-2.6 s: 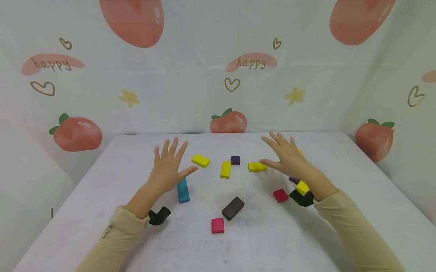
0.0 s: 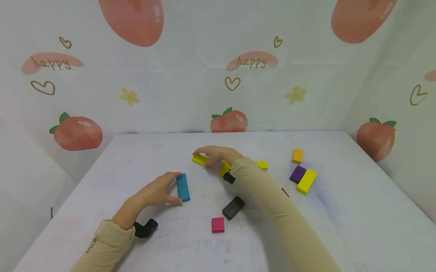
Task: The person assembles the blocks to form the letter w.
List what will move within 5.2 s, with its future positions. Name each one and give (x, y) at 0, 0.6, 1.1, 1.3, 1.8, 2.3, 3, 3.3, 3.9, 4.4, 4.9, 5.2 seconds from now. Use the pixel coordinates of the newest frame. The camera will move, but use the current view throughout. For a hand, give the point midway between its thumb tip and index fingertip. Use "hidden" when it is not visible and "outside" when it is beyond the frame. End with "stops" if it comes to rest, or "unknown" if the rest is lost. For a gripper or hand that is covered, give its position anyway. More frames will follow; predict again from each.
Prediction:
long blue block: hidden (186, 185) (197, 183) (201, 182) stops

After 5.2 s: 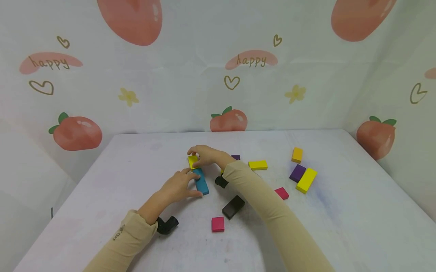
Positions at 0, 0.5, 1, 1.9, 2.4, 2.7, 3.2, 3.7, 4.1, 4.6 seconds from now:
right hand: (187, 161) (188, 162) (189, 162) (196, 160) (207, 172) (210, 185) (211, 212) (212, 226) (213, 227) (211, 221)

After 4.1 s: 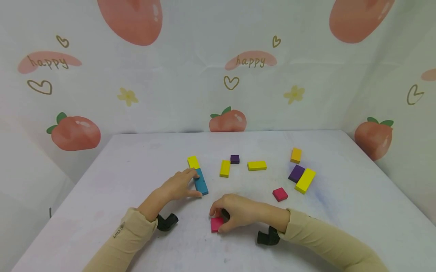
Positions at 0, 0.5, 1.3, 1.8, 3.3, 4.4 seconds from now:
pink square block: (217, 224) (215, 218) (218, 197) (216, 194) (213, 196) (213, 196)
right hand: (212, 227) (211, 221) (214, 199) (213, 196) (209, 198) (224, 167)

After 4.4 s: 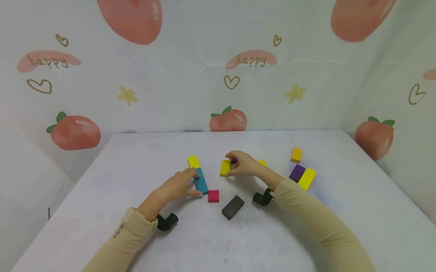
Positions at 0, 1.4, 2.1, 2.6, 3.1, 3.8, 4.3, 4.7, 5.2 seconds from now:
yellow rectangular block: (225, 168) (225, 171) (226, 178) (226, 182) stops
right hand: (224, 166) (223, 169) (224, 179) (223, 182) (222, 184) (222, 184) (221, 184) (226, 182) (230, 198)

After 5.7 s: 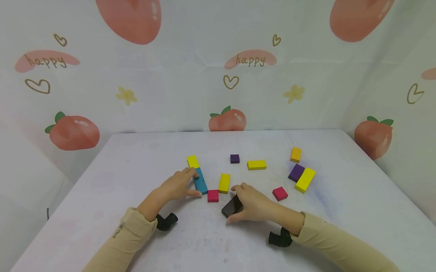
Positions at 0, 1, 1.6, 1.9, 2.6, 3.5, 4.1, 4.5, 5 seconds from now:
dark brown rectangular block: (232, 207) (232, 204) (235, 192) (235, 183) (231, 169) (229, 164) stops
right hand: (227, 207) (227, 206) (230, 192) (231, 183) (228, 170) (224, 164) stops

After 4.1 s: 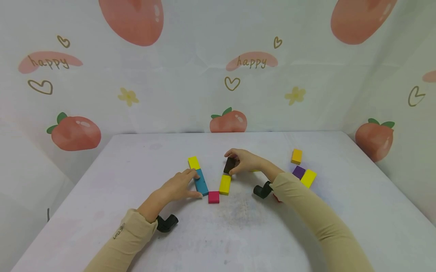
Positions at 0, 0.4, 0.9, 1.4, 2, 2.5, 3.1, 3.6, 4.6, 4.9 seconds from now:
right hand: (225, 166) (225, 167) (224, 167) (224, 166) (225, 166) (225, 166) (229, 160) (235, 155) stops

